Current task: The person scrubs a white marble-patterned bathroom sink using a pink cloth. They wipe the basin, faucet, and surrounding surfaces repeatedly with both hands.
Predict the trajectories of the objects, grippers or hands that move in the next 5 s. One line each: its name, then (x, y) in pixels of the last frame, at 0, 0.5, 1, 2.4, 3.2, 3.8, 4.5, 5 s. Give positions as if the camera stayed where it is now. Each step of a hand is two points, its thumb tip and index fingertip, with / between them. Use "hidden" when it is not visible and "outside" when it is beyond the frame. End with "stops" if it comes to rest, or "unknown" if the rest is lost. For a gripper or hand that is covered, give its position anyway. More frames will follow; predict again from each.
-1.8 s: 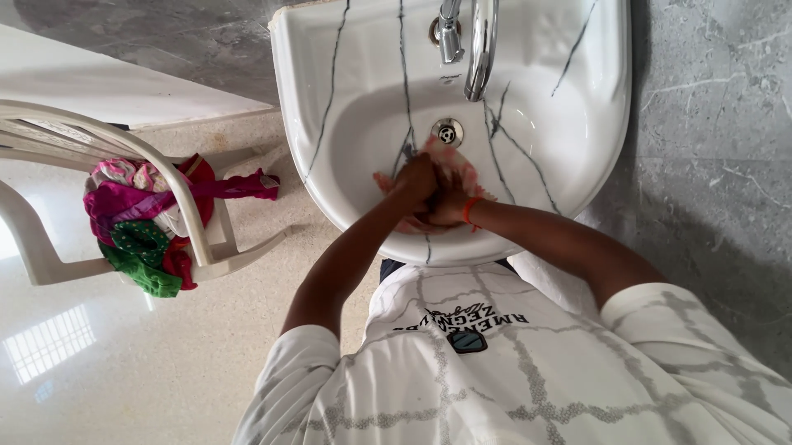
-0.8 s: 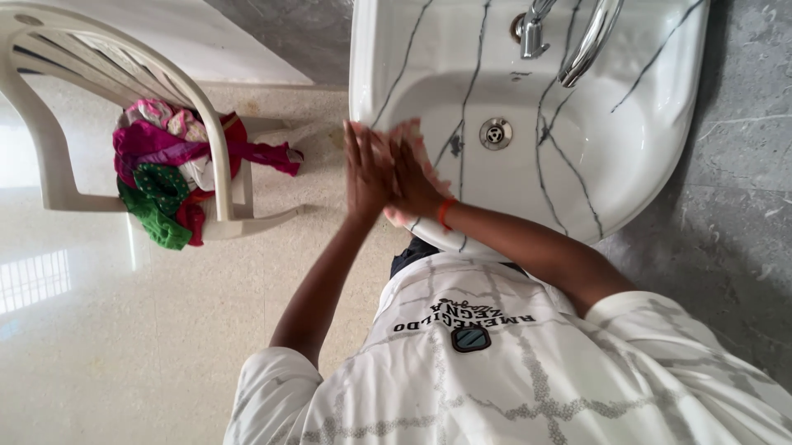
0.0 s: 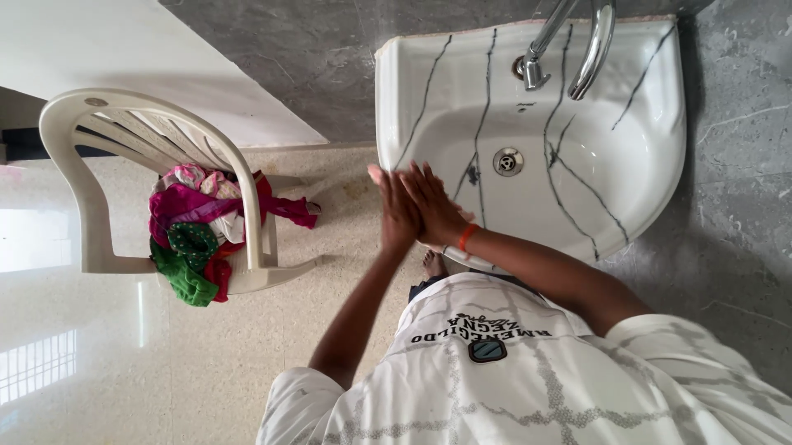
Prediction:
pink checked cloth: (402, 192) (422, 192) (422, 190) (404, 109) (411, 108) (409, 112) (425, 198) (473, 227)
left hand: (403, 197)/(395, 173) (400, 165)/(393, 154) (457, 212)/(425, 182) (424, 132)/(400, 92) (419, 117)/(397, 82) (421, 127)/(403, 95) (442, 217)/(423, 188) (493, 257)/(472, 222)
right hand: (409, 228)/(411, 177) (428, 204)/(420, 178) (416, 223)/(416, 182) (386, 151)/(395, 102) (391, 131)/(398, 85) (395, 142)/(400, 99) (422, 228)/(412, 197) (471, 254)/(469, 226)

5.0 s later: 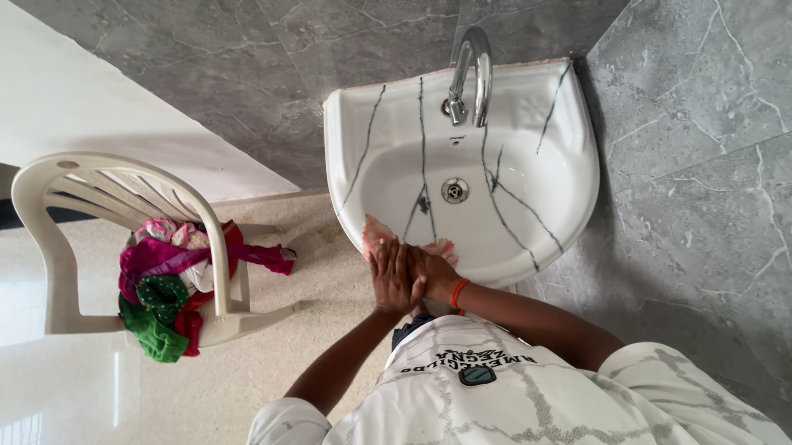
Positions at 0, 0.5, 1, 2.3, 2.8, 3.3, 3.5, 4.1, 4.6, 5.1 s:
pink checked cloth: (402, 248) (540, 242) (556, 209) (571, 177) (567, 171) (558, 126) (555, 117) (560, 119) (565, 133) (573, 188)
left hand: (420, 276)/(400, 244) (516, 280)/(510, 244) (545, 258)/(538, 217) (571, 240)/(573, 200) (566, 240)/(563, 196) (610, 180)/(573, 127) (604, 168)/(573, 119) (601, 172)/(572, 103) (598, 192)/(577, 132) (561, 241)/(571, 198)
right hand: (405, 275)/(401, 248) (521, 250)/(530, 235) (547, 217)/(575, 190) (574, 177)/(584, 145) (564, 170)/(577, 139) (558, 106)/(558, 84) (557, 99)/(557, 76) (568, 99)/(578, 66) (579, 130)/(580, 104) (580, 191)/(596, 164)

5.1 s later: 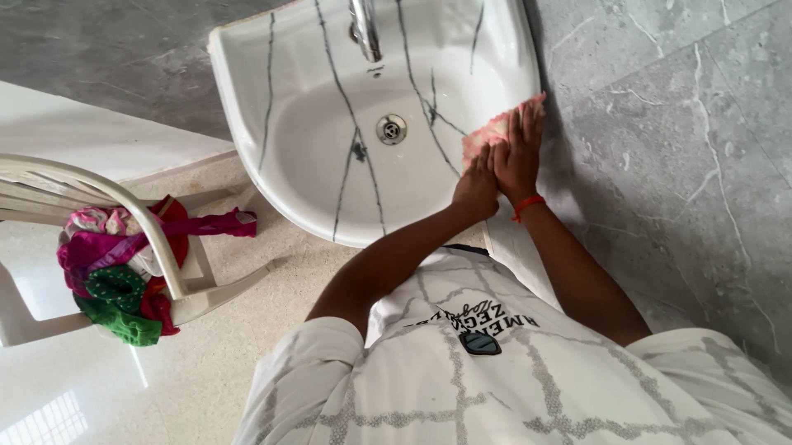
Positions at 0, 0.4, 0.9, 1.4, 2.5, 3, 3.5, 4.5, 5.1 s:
pink checked cloth: (497, 136) (491, 142) (404, 231) (268, 203) (279, 215) (236, 122) (292, 107) (227, 125) (226, 126)
left hand: (493, 194)/(498, 146) (487, 211)/(485, 164) (389, 268)/(380, 244) (287, 231)/(267, 181) (304, 238)/(278, 194) (252, 141)/(216, 108) (292, 132)/(300, 96) (245, 146)/(194, 118) (260, 148)/(201, 123)
right hand: (504, 138)/(517, 105) (494, 138)/(516, 102) (375, 231)/(389, 232) (255, 214)/(271, 176) (271, 219)/(285, 204) (239, 143)/(248, 107) (293, 117)/(314, 100) (214, 151)/(251, 109) (214, 148)/(224, 102)

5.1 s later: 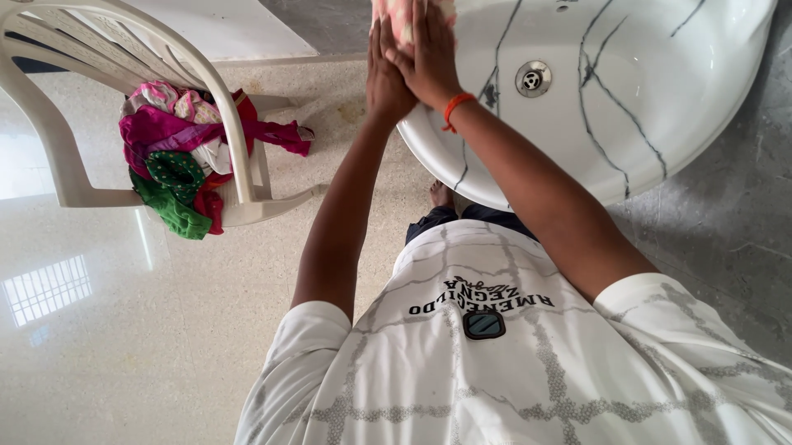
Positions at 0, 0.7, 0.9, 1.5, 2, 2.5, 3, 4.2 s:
pink checked cloth: (408, 27) (406, 121) (392, 83) (411, 36) (434, 113) (428, 65) (480, 63) (608, 142)
left hand: (431, 64)/(386, 16) (429, 135)/(390, 107) (425, 104)/(374, 75) (435, 83)/(411, 35) (464, 157)/(448, 117) (445, 116)/(429, 75) (455, 109)/(463, 72) (579, 186)/(607, 154)
right hand: (386, 50)/outside (391, 145)/(391, 98) (379, 105)/(384, 55) (420, 54)/(440, 17) (437, 117)/(436, 93) (417, 63)/(434, 27) (457, 60)/(496, 40) (623, 142)/(626, 141)

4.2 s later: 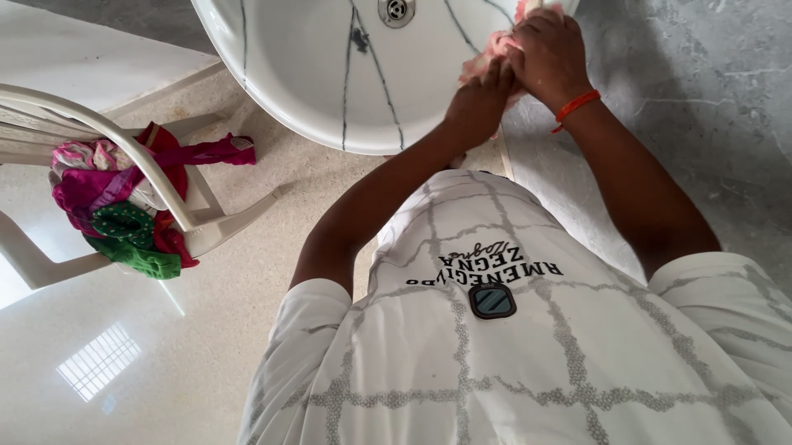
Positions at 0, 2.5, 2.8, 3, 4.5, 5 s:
pink checked cloth: (505, 52) (405, 49) (412, 92) (419, 85) outside outside
left hand: (498, 107)/(511, 65) (328, 51)/(328, 60) (390, 121)/(382, 116) (428, 116)/(410, 102) (565, 21)/outside outside
right hand: (514, 46)/(518, 44) (481, 32)/(490, 40) (456, 82)/(451, 71) (389, 98)/(382, 77) outside outside

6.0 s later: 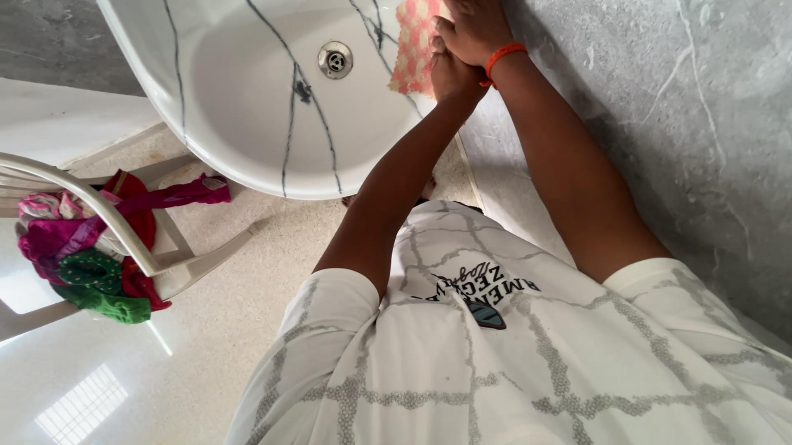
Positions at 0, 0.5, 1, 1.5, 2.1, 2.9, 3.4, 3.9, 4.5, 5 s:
pink checked cloth: (424, 43) (433, 99) (385, 173) (308, 202) (235, 175) (221, 88) (215, 65) (207, 55) (178, 100) (289, 162)
left hand: (491, 69)/(459, 38) (452, 141)/(440, 109) (387, 214)/(370, 195) (309, 242)/(291, 211) (219, 223)/(221, 164) (187, 131)/(192, 65) unknown
right hand: (440, 24)/outside (434, 99)/(457, 69) (370, 210)/(380, 191) (279, 238)/(296, 221) (189, 198)/(212, 173) (153, 105)/(189, 66) (131, 51)/(151, 21) (141, 58)/(119, 19) (190, 134)/(166, 92) (294, 193)/(295, 168)

